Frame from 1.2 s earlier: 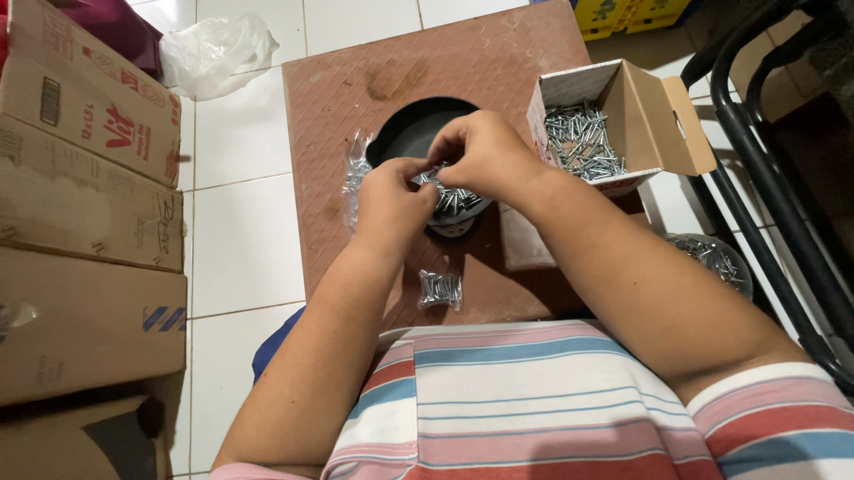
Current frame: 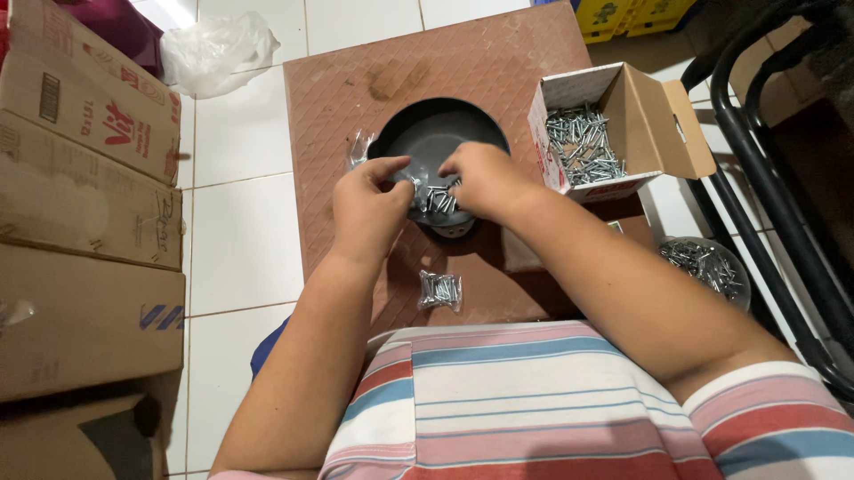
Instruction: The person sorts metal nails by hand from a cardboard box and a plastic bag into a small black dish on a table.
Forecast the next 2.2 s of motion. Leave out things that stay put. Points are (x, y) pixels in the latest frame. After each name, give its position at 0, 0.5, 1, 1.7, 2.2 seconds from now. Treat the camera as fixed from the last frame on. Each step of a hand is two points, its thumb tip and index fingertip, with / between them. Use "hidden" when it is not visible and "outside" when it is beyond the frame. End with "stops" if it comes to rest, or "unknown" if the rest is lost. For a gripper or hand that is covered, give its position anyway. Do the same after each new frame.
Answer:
small bunch of metal nails: (447, 199) (442, 202) (447, 196) (446, 164) (450, 165)
right hand: (453, 184)/(442, 176) (449, 206)/(448, 197) (452, 202)/(444, 192) (457, 201)/(454, 194) (452, 170)/(445, 162)

